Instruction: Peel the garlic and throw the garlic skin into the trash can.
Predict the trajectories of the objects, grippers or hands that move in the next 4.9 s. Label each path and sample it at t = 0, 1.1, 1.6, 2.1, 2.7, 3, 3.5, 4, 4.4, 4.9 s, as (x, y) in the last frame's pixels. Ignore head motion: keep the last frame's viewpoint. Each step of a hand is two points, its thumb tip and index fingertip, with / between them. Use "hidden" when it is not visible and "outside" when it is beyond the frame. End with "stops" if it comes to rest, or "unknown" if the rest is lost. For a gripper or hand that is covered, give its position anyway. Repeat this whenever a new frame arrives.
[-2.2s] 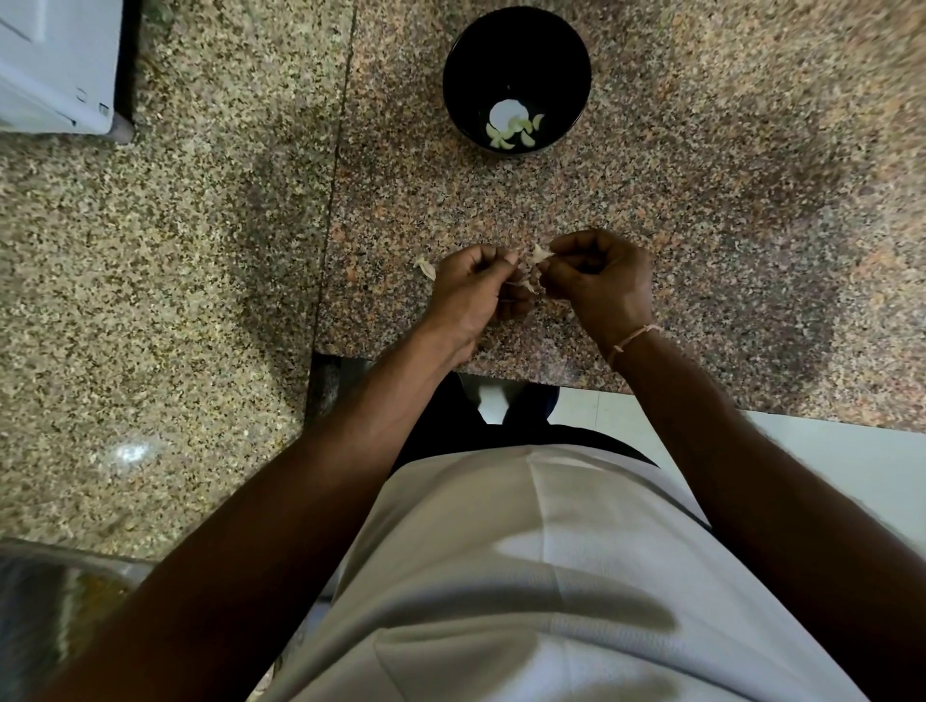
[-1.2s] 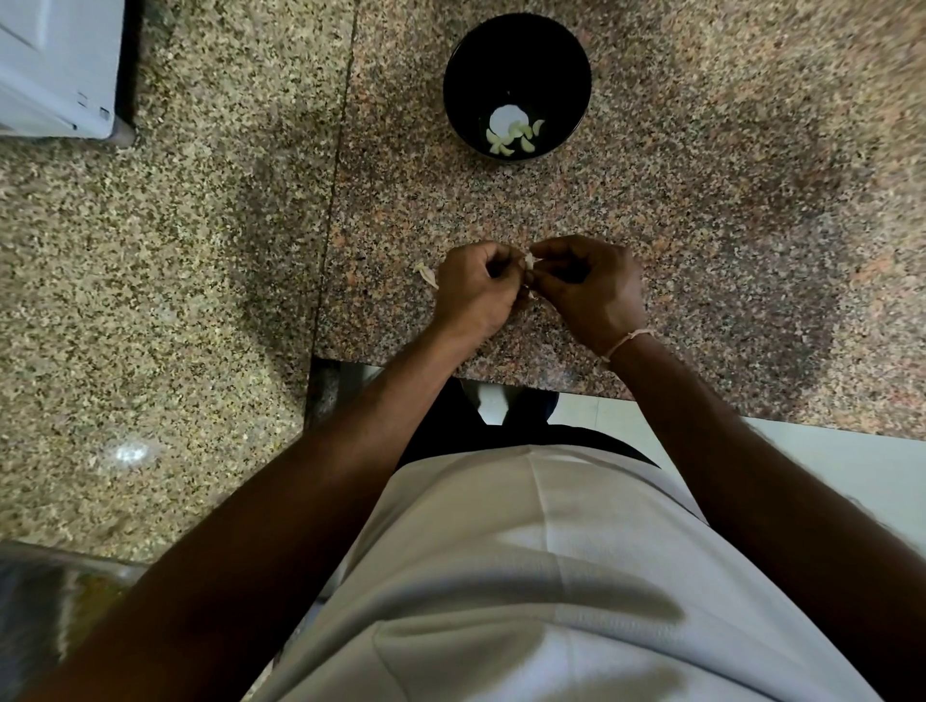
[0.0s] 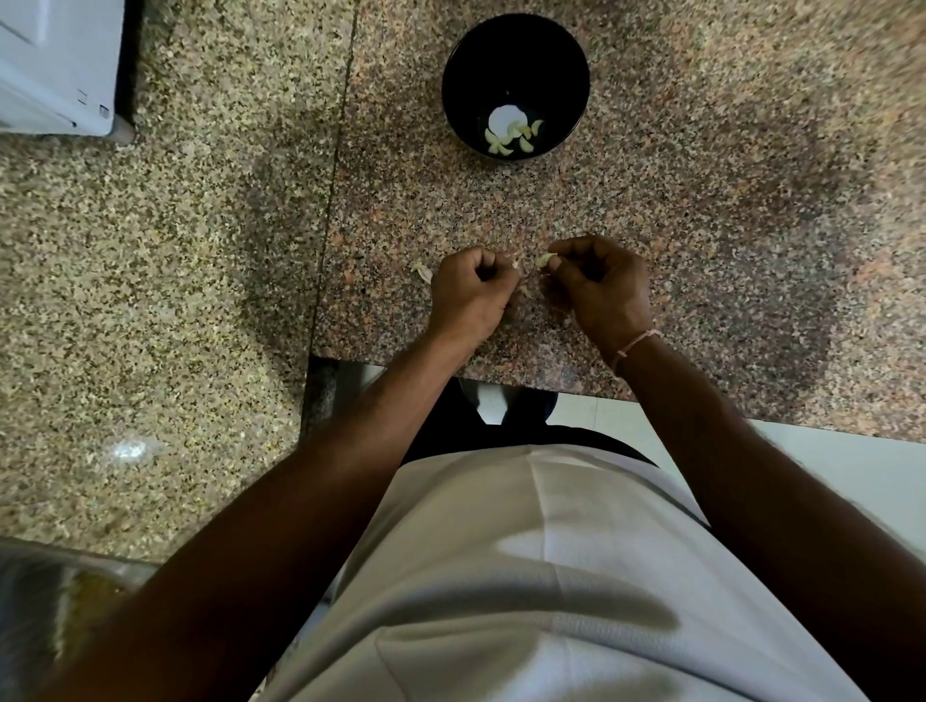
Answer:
small pale garlic clove: (547, 262) (543, 263) (486, 259) (474, 248) (465, 249) stops
bits of papery garlic skin: (527, 290) (527, 290) (527, 290) (527, 290) (527, 290) (536, 294) (549, 300) (569, 302) (573, 305) (554, 326)
left hand: (510, 276)/(511, 279) (534, 272)/(540, 250) (486, 263)/(484, 254) (473, 259)/(477, 244) (487, 300)/(492, 293) (475, 304)/(479, 294) (477, 301)/(484, 297) (515, 278)/(524, 272) (519, 288)/(526, 275) (496, 319)/(498, 324)
right hand: (553, 264)/(552, 256) (559, 263)/(550, 278) (551, 271)/(541, 268) (559, 277)/(550, 277) (538, 294)/(525, 285) (499, 304)/(500, 292) (559, 303)/(552, 297) (567, 313)/(569, 303) (573, 316)/(573, 305) (550, 337)/(553, 325)

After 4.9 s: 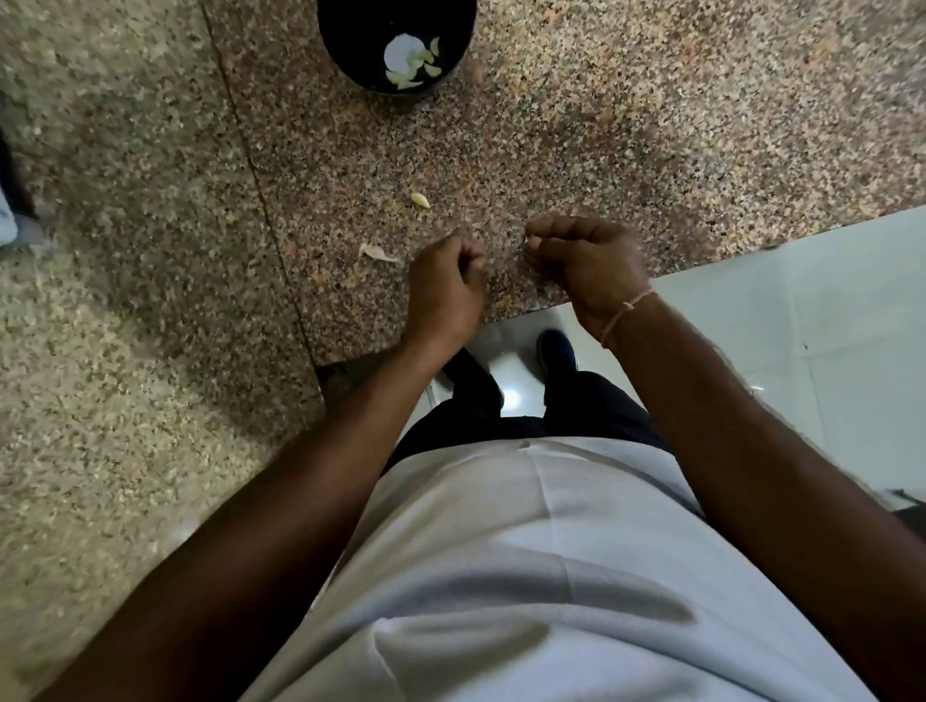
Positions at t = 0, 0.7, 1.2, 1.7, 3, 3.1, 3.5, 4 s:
bits of papery garlic skin: (532, 242) (493, 472) (547, 671) (525, 615) hidden hidden hidden hidden
left hand: (475, 262)/(478, 266) (491, 513)/(495, 517) (563, 698)/outside (542, 633)/(539, 639) (533, 628)/(526, 633) (533, 624)/(526, 627) (534, 625)/(529, 626) (543, 638)/(537, 641)
right hand: (534, 253)/(531, 241) (507, 488)/(494, 487) (566, 693)/(554, 698) (529, 616)/(527, 633) (522, 634)/(522, 642) (523, 633)/(523, 639) (525, 635)/(526, 636) (533, 644)/(527, 646)

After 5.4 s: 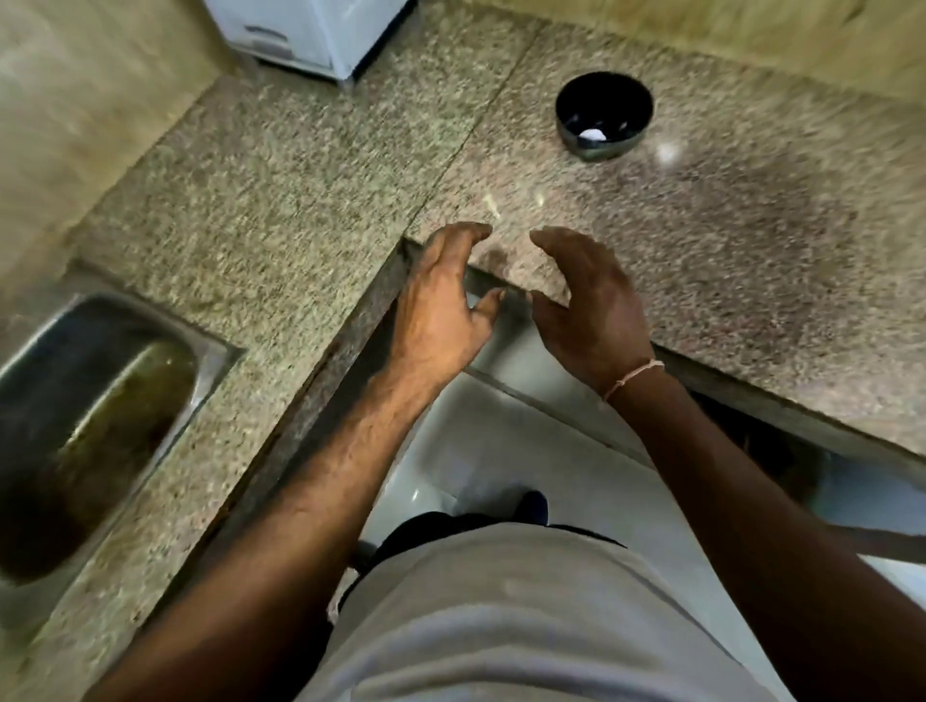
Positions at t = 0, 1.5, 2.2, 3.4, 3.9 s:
small pale garlic clove: (541, 200) (577, 128) hidden hidden hidden
garlic clove with long papery tip: (492, 207) hidden (504, 180) outside outside
left hand: (498, 288)/(488, 228) (576, 128)/(577, 126) (482, 178)/(492, 170) outside outside
right hand: (546, 289)/(547, 234) (596, 146)/(612, 119) (523, 189)/(529, 170) outside outside

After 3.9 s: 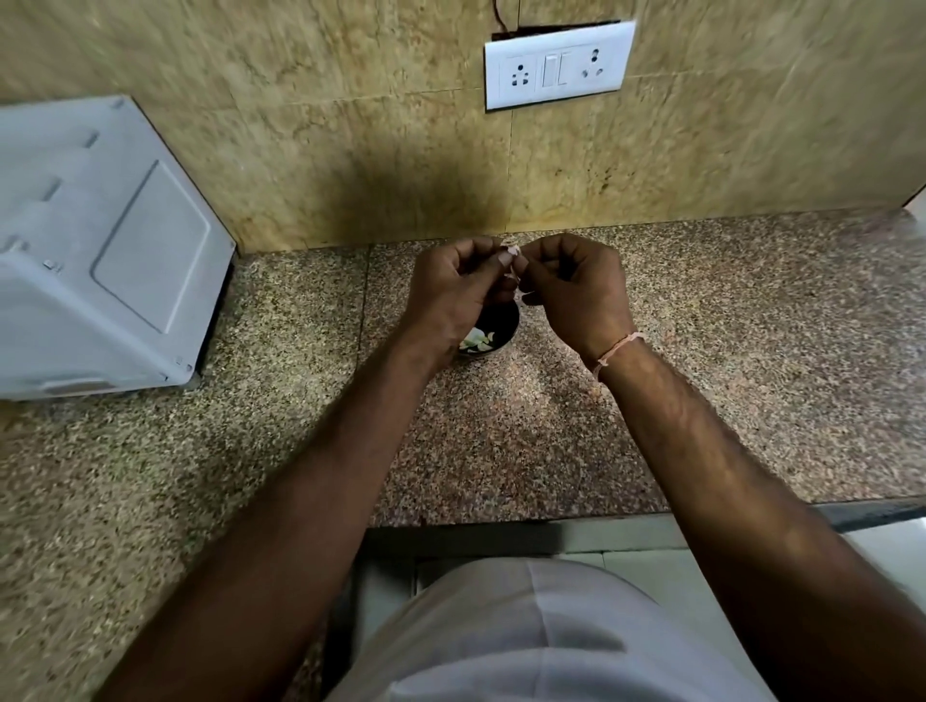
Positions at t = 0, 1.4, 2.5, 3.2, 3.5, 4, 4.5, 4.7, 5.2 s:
garlic clove with long papery tip: (514, 256) (491, 297) hidden hidden hidden hidden hidden hidden hidden
left hand: (506, 260)/(509, 258) (487, 291)/(491, 301) (428, 432)/(432, 431) (478, 441)/(479, 454) (483, 442)/(482, 457) (481, 439)/(480, 449) (483, 441)/(481, 449) (482, 441)/(480, 448) (489, 434)/(490, 440)
right hand: (520, 263)/(520, 261) (515, 289)/(514, 299) (486, 432)/(480, 428) (496, 431)/(486, 430) (498, 430)/(488, 432) (496, 427)/(486, 434) (495, 426)/(488, 436) (493, 429)/(489, 436) (502, 426)/(496, 428)

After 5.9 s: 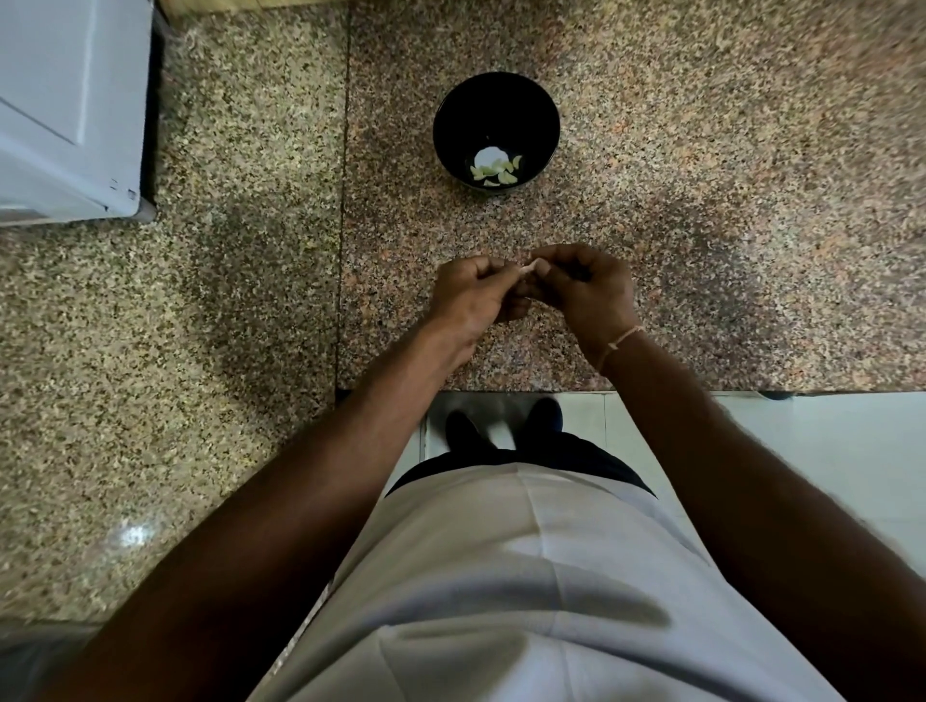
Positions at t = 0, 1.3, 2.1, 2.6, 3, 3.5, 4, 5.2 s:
left hand: (516, 275)/(518, 284) (528, 290)/(525, 299) (521, 280)/(520, 287) (526, 284)/(526, 288) (519, 293)/(522, 299) (513, 285)/(512, 290) (520, 284)/(514, 290) (516, 274)/(512, 285)
right hand: (544, 270)/(539, 260) (534, 286)/(532, 281) (534, 281)/(532, 276) (538, 280)/(540, 277) (535, 278)/(534, 281) (529, 274)/(530, 277) (528, 278)/(529, 278) (534, 267)/(524, 270)

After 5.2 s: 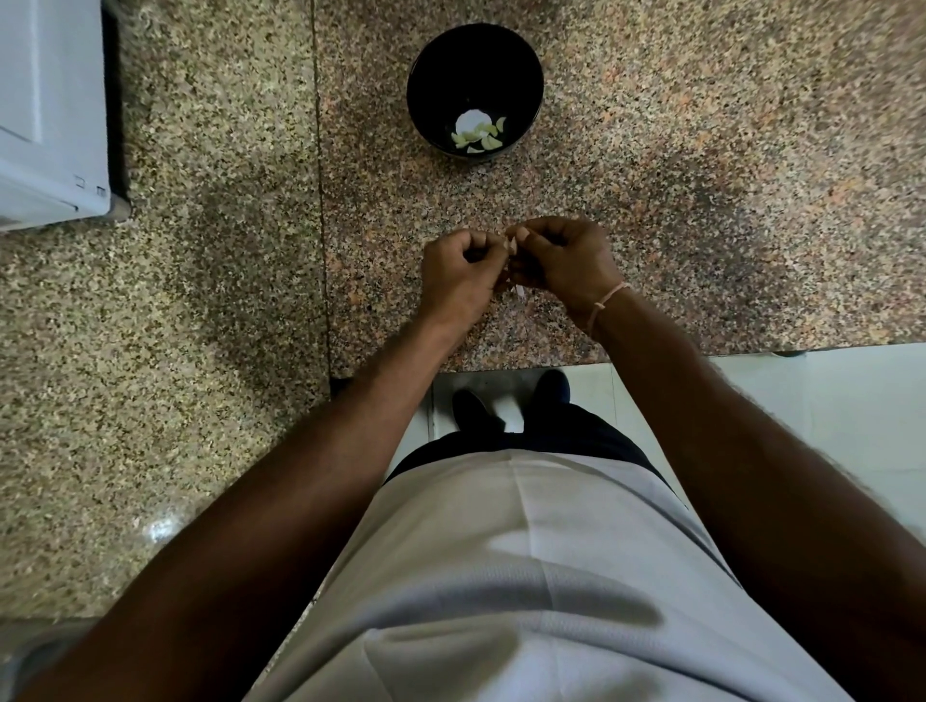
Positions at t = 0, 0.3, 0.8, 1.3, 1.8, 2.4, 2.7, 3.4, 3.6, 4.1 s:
left hand: (505, 246)/(502, 258) (511, 243)/(504, 257) (507, 242)/(501, 249) (503, 260)/(501, 254) (517, 254)/(515, 255) (516, 245)/(511, 257) (509, 242)/(509, 249) (514, 240)/(516, 245) stops
right hand: (524, 237)/(513, 241) (516, 236)/(509, 241) (518, 242)/(510, 241) (534, 247)/(529, 241) (525, 250)/(525, 243) (526, 242)/(522, 238) (528, 239)/(525, 236) (527, 239)/(530, 237) (527, 240)/(528, 244) (532, 238)/(532, 249)

